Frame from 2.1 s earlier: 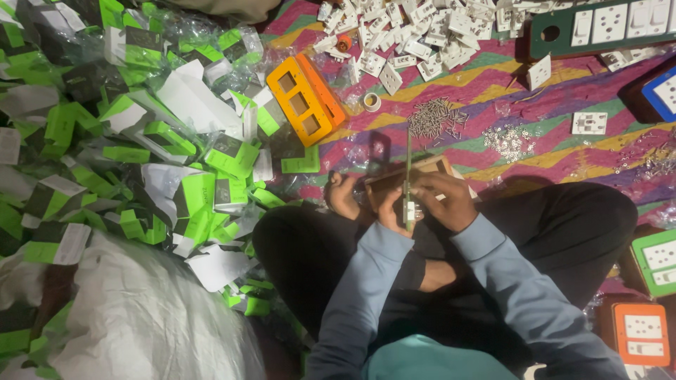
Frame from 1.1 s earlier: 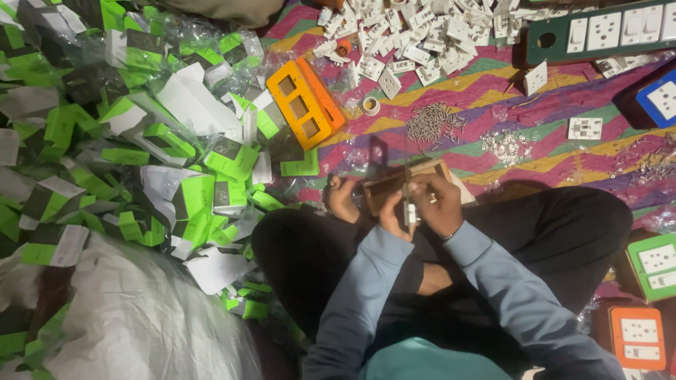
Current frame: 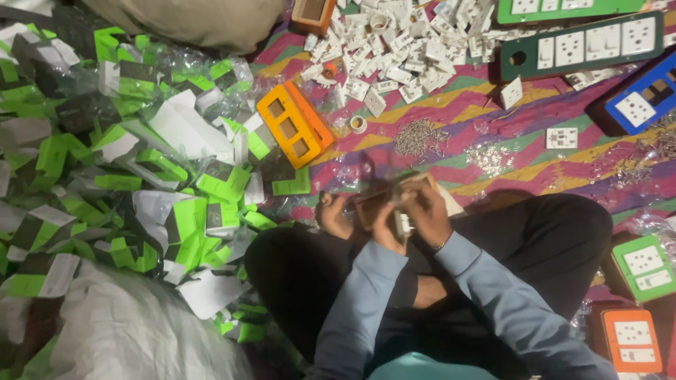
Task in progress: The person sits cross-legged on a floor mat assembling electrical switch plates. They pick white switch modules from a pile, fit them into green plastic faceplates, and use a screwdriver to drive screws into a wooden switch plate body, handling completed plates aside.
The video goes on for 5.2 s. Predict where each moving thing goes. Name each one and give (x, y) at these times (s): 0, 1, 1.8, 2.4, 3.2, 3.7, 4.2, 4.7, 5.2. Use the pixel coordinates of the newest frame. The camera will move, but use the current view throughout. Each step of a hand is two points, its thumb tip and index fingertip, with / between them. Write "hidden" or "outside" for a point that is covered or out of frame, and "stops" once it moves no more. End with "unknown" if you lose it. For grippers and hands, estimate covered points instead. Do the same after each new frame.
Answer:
green plastic faceplate: (399, 209) (398, 199) (393, 208) (409, 202) (410, 198) (365, 182) (377, 181) (398, 182) (422, 187)
white switch module: hidden hidden hidden hidden hidden hidden hidden (450, 98) (410, 199)
left hand: (390, 205)/(401, 195) (395, 203)/(403, 190) (382, 206)/(396, 201) (431, 222)/(407, 177) (408, 217)/(395, 172) (376, 214)/(347, 165) (385, 208)/(353, 164) (402, 206)/(374, 165) (408, 204)/(402, 178)
right hand: (405, 198)/(402, 187) (409, 198)/(408, 187) (399, 203)/(398, 188) (415, 189)/(410, 182) (466, 160)/(465, 162) (434, 133)/(442, 126) (396, 80)/(389, 49) (440, 113)/(451, 90) (407, 213)/(414, 195)

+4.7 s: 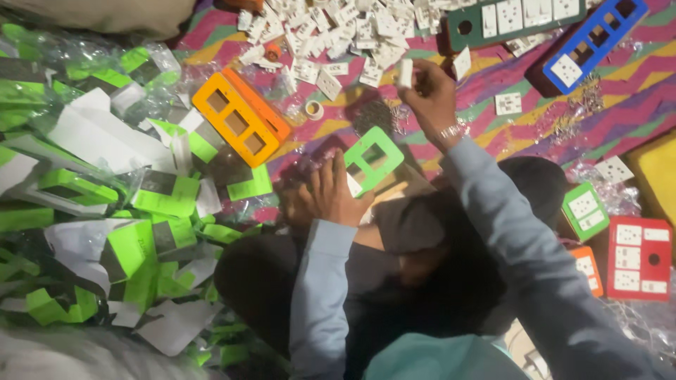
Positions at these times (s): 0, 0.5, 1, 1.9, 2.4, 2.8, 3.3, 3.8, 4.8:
green plastic faceplate: (364, 166) (390, 168) (387, 166) (409, 192) (402, 191) (402, 192) (403, 190) (409, 194) (413, 199)
white switch module: (406, 73) (380, 181) (381, 179) (404, 198) (398, 196) (400, 197) (399, 196) (405, 200) (411, 212)
left hand: (371, 189)/(338, 151) (378, 187)/(370, 161) (385, 191)/(371, 161) (413, 213)/(391, 182) (405, 208)/(388, 188) (405, 210)/(387, 190) (405, 207)/(388, 189) (416, 216)/(388, 187) (415, 222)/(397, 202)
right hand: (398, 89)/(405, 64) (379, 195)/(384, 177) (383, 190)/(389, 173) (390, 116)/(389, 117) (381, 124)/(378, 117) (385, 115)/(386, 111) (402, 89)/(397, 90) (421, 136)/(420, 137) (409, 204)/(409, 199)

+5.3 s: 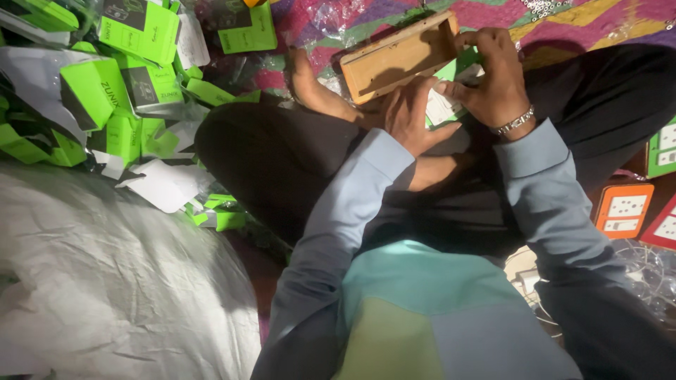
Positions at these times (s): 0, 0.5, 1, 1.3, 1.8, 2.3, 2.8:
green plastic faceplate: (451, 84) (453, 88) (448, 92) (448, 91) (452, 88) (445, 66) (370, 57)
white switch module: (444, 101) (445, 103) (445, 104) (445, 102) (444, 99) (432, 82) (374, 73)
left hand: (454, 124)/(434, 79) (447, 119)/(435, 86) (430, 100)/(432, 76) (454, 120)/(438, 88) (449, 128)/(440, 81) (440, 116)/(413, 71) (362, 91)/(379, 58)
right hand: (435, 88)/(462, 47) (448, 89)/(460, 51) (444, 92)/(457, 56) (442, 89)/(459, 58) (470, 52)/(470, 41) (566, 20)/(516, 15) (553, 10)/(533, 20)

